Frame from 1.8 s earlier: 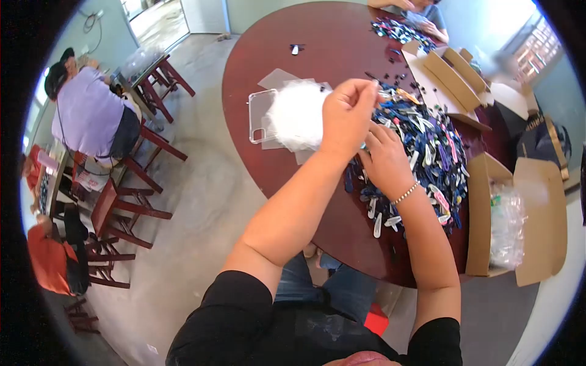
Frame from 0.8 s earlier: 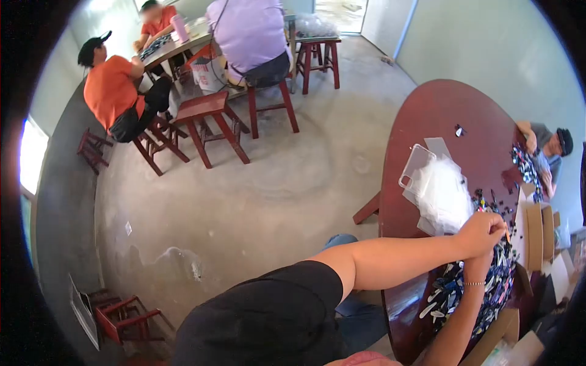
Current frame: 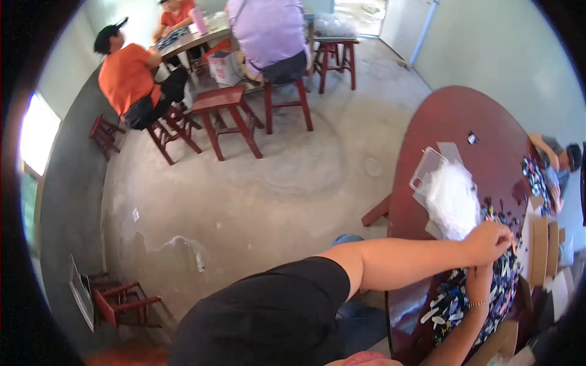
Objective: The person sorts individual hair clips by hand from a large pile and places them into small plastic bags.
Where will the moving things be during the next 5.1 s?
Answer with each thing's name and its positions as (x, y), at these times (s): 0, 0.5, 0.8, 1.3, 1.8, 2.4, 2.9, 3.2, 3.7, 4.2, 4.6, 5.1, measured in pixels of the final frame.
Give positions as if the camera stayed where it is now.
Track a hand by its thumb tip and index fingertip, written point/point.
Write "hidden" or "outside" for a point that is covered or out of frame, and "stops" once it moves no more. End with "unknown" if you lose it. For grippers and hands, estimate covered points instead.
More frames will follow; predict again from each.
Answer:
small clear plastic bag: hidden (489, 260) (491, 285) (492, 285) (489, 282) (490, 280) (483, 280) (482, 280) (485, 281) (486, 285) (484, 289) (482, 293)
small yellow and black claw clips: hidden hidden hidden hidden hidden hidden (449, 336) (449, 336) (449, 336) (451, 333) (450, 332) (494, 317)
left hand: (508, 244)/(504, 243) (510, 239)/(504, 246) (493, 278)/(490, 278) (488, 278)/(485, 276) (487, 277)/(483, 273) (482, 276)/(489, 273) (476, 283)/(496, 278) (475, 285)/(489, 280) (475, 289)/(486, 280) (476, 285)/(489, 277) (475, 288)/(488, 280) (474, 291)/(487, 285)
right hand: (473, 262)/(478, 250) (498, 276)/(498, 274) (505, 287)/(505, 284) (504, 288)/(509, 285) (490, 289)/(496, 285) (491, 291)/(493, 281) (473, 296)/(478, 284) (479, 295)/(480, 286) (479, 300)/(483, 295) (440, 336)/(453, 325) (443, 333)/(452, 326) (483, 323)/(495, 314)

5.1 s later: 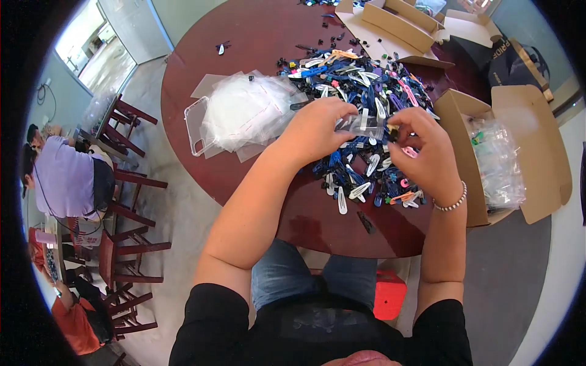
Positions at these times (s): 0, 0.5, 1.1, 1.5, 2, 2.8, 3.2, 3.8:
small clear plastic bag: (361, 125) (360, 117) (353, 109) (353, 110) (354, 112) (353, 111) (355, 123) (365, 113)
small yellow and black claw clips: (391, 133) (344, 118) hidden hidden hidden hidden hidden hidden
left hand: (350, 135)/(354, 114) (351, 130)/(354, 108) (349, 123)/(345, 98) (350, 122)/(345, 100) (349, 123)/(345, 101) (345, 123)/(343, 101) (347, 129)/(353, 107) (358, 130)/(359, 105)
right hand: (396, 146)/(394, 126) (395, 119)/(393, 111) (376, 147)/(374, 135) (366, 150)/(365, 141) (371, 147)/(366, 137) (377, 144)/(380, 138) (385, 135)/(386, 130) (397, 127)/(393, 109)

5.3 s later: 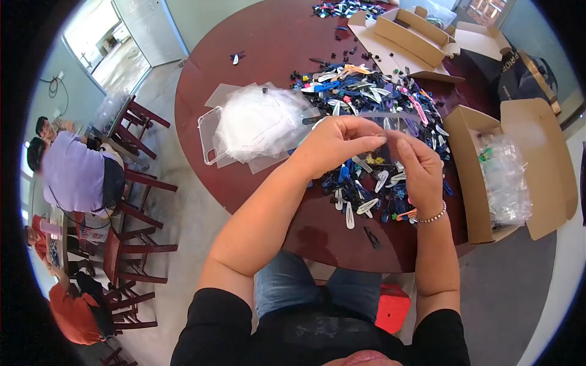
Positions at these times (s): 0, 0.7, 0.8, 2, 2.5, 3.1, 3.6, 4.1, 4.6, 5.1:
small clear plastic bag: (385, 143) (384, 159) (418, 149) hidden hidden hidden hidden hidden hidden hidden
small clear plastic bag: hidden hidden hidden (305, 116) (289, 107) (371, 105) (370, 127) (371, 140) (375, 143) (366, 153)
small yellow and black claw clips: (375, 160) (386, 178) (415, 163) hidden hidden hidden hidden hidden hidden hidden
left hand: (376, 136)/(381, 137) (379, 153)/(379, 149) (376, 143)/(376, 138) (292, 74)/(301, 75) (265, 70)/(277, 71) (365, 125)/(365, 116) (363, 134)/(366, 136) (368, 148)/(372, 142) (360, 150)/(372, 138) (363, 176)/(379, 148)
right hand: (401, 139)/(390, 133) (395, 158)/(397, 138) (435, 145)/(436, 139) (428, 187)/(430, 172) (320, 135)/(316, 129) (389, 130)/(381, 127) (386, 138)/(389, 122) (379, 148)/(378, 138) (374, 157)/(370, 150) (359, 173)/(362, 166)

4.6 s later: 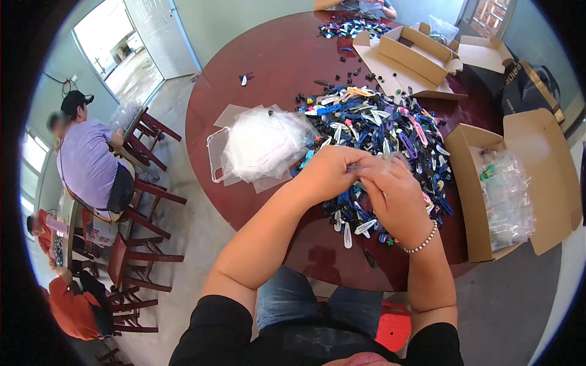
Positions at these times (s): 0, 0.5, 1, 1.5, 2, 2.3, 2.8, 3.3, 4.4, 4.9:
small clear plastic bag: (371, 166) (362, 176) (358, 169) (365, 164) (365, 163) (365, 158) (359, 145) (367, 159) (369, 149) (373, 150)
small black hair clips: hidden hidden hidden (427, 186) (420, 177) (417, 163) (395, 143) (383, 160) hidden hidden
left hand: (358, 172)/(370, 161) (359, 198)/(376, 170) (365, 192)/(370, 176) (364, 190)/(367, 170) (369, 189)/(367, 171) (368, 185)/(365, 166) (363, 170)/(357, 154) (372, 185)/(370, 167) (373, 168)/(376, 168) (375, 175)/(376, 175)
right hand: (369, 180)/(364, 174) (354, 195)/(356, 189) (370, 188)/(372, 180) (430, 193)/(430, 175) (417, 185)/(419, 171) (413, 170)/(413, 157) (394, 149)/(395, 135) (388, 165)/(385, 155) (402, 156)/(402, 145) (406, 153)/(402, 145)

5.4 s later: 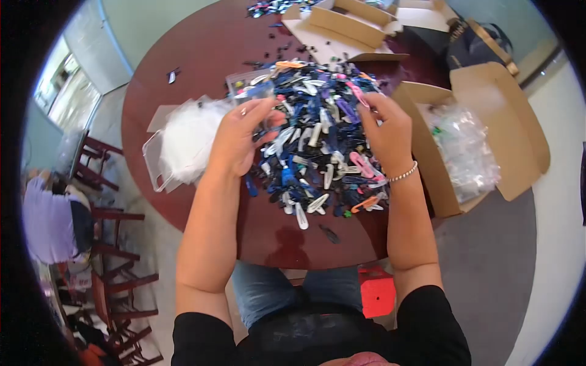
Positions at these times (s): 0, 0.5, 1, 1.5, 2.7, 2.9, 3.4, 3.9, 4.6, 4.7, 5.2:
small clear plastic bag: (252, 90) (254, 91) (274, 97) (288, 103) (298, 117) (298, 106) (314, 134) (298, 117) (307, 125) (309, 122) (307, 118)
navy snap hair clip: hidden hidden (332, 146) (343, 137) (352, 130) (353, 129) (322, 140) hidden hidden hidden hidden
left hand: (270, 98)/(278, 104) (272, 101)/(277, 104) (287, 112)/(292, 115) (295, 119)/(297, 121) (303, 133)/(303, 131) (304, 130)/(304, 128) (318, 170)/(323, 146) (310, 139)/(311, 134) (316, 149)/(318, 141) (315, 146)/(317, 139) (310, 140)/(312, 136)
right hand: (363, 107)/(365, 98) (363, 136)/(365, 132) (330, 155)/(339, 140) (344, 139)/(340, 130) (357, 125)/(355, 127) (356, 123)/(353, 127) (340, 140)/(339, 119) (350, 146)/(345, 143) (350, 140)/(350, 132) (348, 140)/(344, 132) (337, 139)/(336, 129)

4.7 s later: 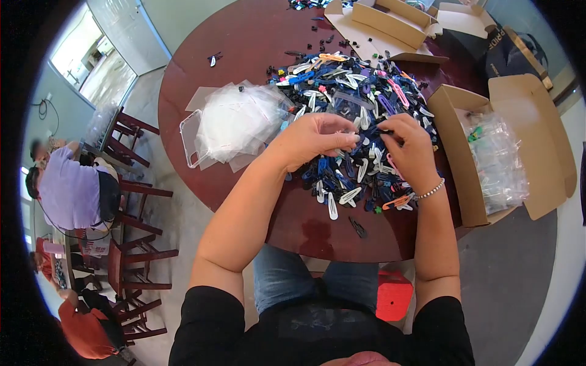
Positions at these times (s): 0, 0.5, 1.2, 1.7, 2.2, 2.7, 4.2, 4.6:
small clear plastic bag: (350, 113) (348, 110) (350, 145) (494, 156) hidden hidden hidden hidden
left hand: (354, 138)/(356, 131) (350, 131)/(352, 128) (361, 169)/(374, 151) (358, 159)/(367, 145) (358, 155)/(365, 141) (356, 155)/(358, 141) (350, 138)/(353, 125) (339, 136)/(346, 122)
right hand: (386, 136)/(383, 127) (376, 133)/(375, 124) (365, 161)/(361, 142) (512, 156)/(512, 152) (475, 135)/(480, 120) (480, 115)/(482, 98) (370, 135)/(371, 128) (355, 145)/(348, 136)

